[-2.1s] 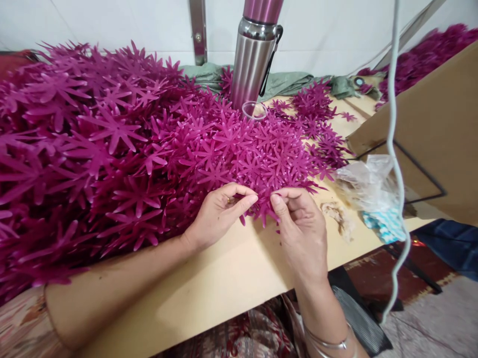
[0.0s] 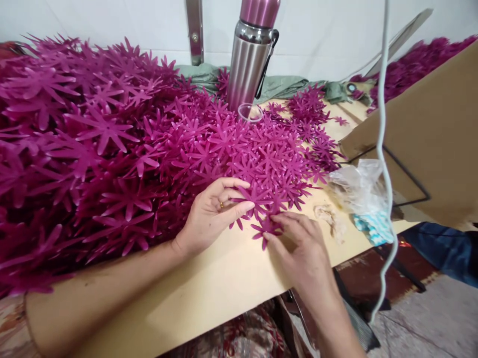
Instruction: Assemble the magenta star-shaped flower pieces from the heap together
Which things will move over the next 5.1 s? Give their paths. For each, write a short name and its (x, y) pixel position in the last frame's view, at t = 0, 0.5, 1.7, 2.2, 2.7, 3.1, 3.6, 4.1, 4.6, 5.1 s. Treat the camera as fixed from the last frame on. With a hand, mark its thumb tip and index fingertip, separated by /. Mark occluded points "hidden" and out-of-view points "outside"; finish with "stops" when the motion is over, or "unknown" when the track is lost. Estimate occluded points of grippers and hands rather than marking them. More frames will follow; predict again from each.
stack of magenta star flower pieces: (254, 198) (282, 251) (269, 211) (264, 214) (269, 217) (264, 211) (266, 217) (264, 210) (259, 200) (256, 198)
magenta star flower piece: (265, 231) hidden (234, 241) stops
left hand: (255, 203)/(249, 187) (275, 258)/(280, 248) (263, 218)/(257, 208) (266, 222)/(258, 217) (268, 222)/(258, 208) (260, 216)/(260, 209) (262, 216)/(260, 217) (258, 209)/(255, 209) (254, 204)/(249, 191) (251, 202)/(240, 191)
right hand: (268, 228)/(271, 218) (245, 239)/(237, 218) (263, 218)/(269, 206) (266, 217)/(264, 223) (271, 220)/(270, 216) (264, 220)/(267, 209) (271, 219)/(271, 219) (305, 210)/(305, 215) (296, 207)/(302, 211) (297, 207)/(301, 207)

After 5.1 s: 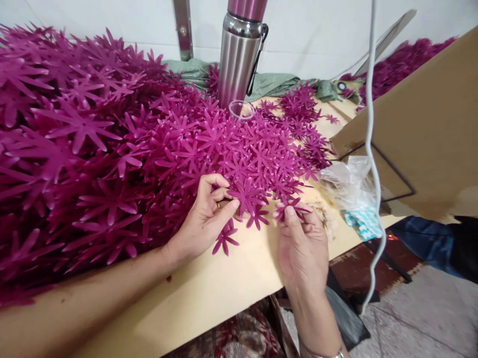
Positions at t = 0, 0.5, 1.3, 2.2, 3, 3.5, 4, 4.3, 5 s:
stack of magenta star flower pieces: (290, 208) (271, 218) (259, 214) (256, 204) (252, 209) (275, 203) (283, 191) (291, 195) (281, 190)
stack of magenta star flower pieces: hidden hidden hidden hidden hidden hidden hidden (249, 204) (239, 192)
left hand: (241, 201)/(230, 191) (251, 219)/(251, 187) (227, 199)/(233, 174) (251, 220)/(245, 197) (241, 206)/(243, 209) (227, 192)/(231, 197) (242, 206)/(249, 200) (236, 200)/(245, 198) (235, 198)/(235, 191)
right hand: (288, 206)/(291, 205) (267, 214)/(266, 224) (263, 206)/(268, 212) (253, 204)/(257, 205) (243, 214)/(251, 222) (283, 194)/(277, 211) (281, 192)/(285, 186) (307, 186)/(283, 185) (276, 194)/(276, 189)

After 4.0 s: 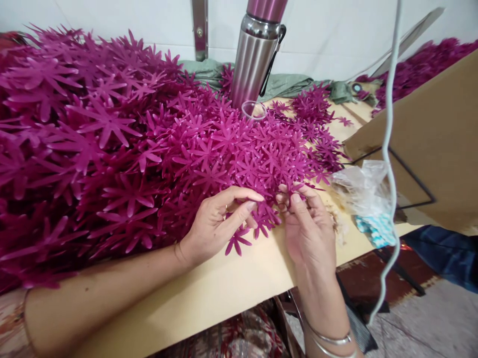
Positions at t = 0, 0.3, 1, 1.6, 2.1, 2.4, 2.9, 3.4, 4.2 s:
stack of magenta star flower pieces: (295, 193) (304, 197) (294, 192) (296, 191) (273, 214) (265, 212) hidden hidden hidden
stack of magenta star flower pieces: hidden (262, 204) (252, 191) (252, 192) (260, 197) (256, 195) (241, 175) (234, 174) (239, 173)
left hand: (254, 205)/(261, 199) (249, 199)/(258, 198) (247, 197)/(247, 190) (248, 197)/(248, 186) (259, 221)/(262, 177) (251, 211)/(254, 175) (234, 202)/(236, 161) (230, 182)/(226, 161) (233, 182)/(227, 163)
right hand: (294, 193)/(298, 187) (321, 189)/(296, 186) (288, 195)/(288, 190) (291, 195)/(288, 198) (261, 219)/(267, 216) (259, 218)/(271, 220) (270, 143)/(270, 135) (237, 174)/(242, 151) (237, 172)/(236, 156)

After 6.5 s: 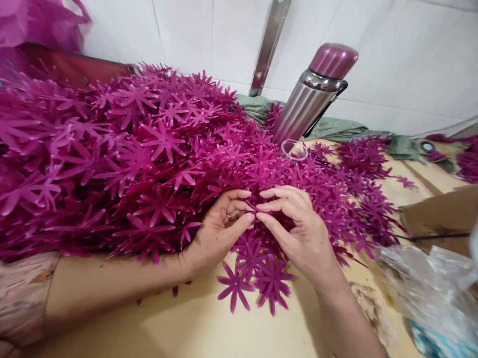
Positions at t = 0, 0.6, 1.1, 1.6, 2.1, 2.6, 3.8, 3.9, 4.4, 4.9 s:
stack of magenta star flower pieces: (255, 211) (262, 212) (262, 212) (263, 213) (264, 211) (262, 210) (264, 215) (262, 213) (255, 211) (265, 212)
left hand: (257, 216)/(250, 196) (254, 216)/(248, 201) (253, 216)/(250, 200) (252, 216)/(251, 201) (255, 218)/(252, 201) (258, 219)/(257, 207) (256, 216)/(255, 214) (255, 214)/(254, 214) stops
right hand: (260, 212)/(258, 212) (312, 186)/(303, 192) (294, 191)/(317, 176) (303, 189)/(317, 180) (260, 214)/(267, 196) (262, 211)/(267, 206) (304, 191)/(315, 171) (293, 198)/(299, 178) (256, 213)/(256, 207) (278, 200)/(283, 205)

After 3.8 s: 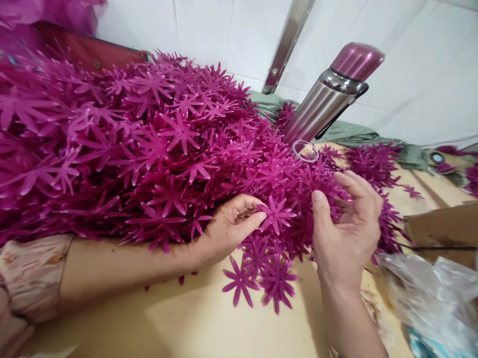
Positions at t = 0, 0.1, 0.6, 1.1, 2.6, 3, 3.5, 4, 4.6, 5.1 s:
stack of magenta star flower pieces: (274, 214) (273, 211) (266, 209) (275, 210) (271, 208) (275, 211) (274, 213) (273, 212) (273, 207) (275, 211)
left hand: (266, 214)/(265, 212) (265, 212)/(264, 212) (264, 208)/(260, 210) (264, 210)/(261, 211) (265, 211)/(263, 202) (273, 221)/(268, 207) (268, 215)/(265, 215) (266, 212)/(261, 212) (272, 215)/(267, 207) (271, 218)/(267, 215)
right hand: (318, 193)/(331, 174) (307, 199)/(315, 180) (266, 211)/(267, 205) (290, 200)/(295, 205) (271, 209)/(274, 200) (280, 202)/(283, 197) (292, 200)/(290, 200) (326, 192)/(334, 179) (280, 202)/(280, 210) (285, 198)/(274, 209)

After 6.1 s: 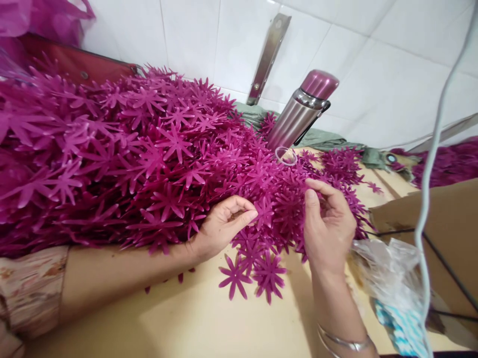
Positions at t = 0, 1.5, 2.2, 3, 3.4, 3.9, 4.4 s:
stack of magenta star flower pieces: (268, 273) (241, 272) (243, 273) (243, 263) (243, 275) (244, 276) (244, 260)
left hand: (259, 214)/(254, 214) (239, 265)/(235, 266) (240, 273)/(243, 258) (237, 266)/(242, 245) (243, 283)/(248, 256) (244, 277)/(240, 271) (241, 261)/(233, 260)
right hand: (311, 191)/(309, 181) (243, 277)/(254, 258) (252, 273)/(252, 260) (247, 272)/(260, 256) (247, 273)/(252, 273) (254, 273)/(240, 272) (281, 272)/(266, 269)

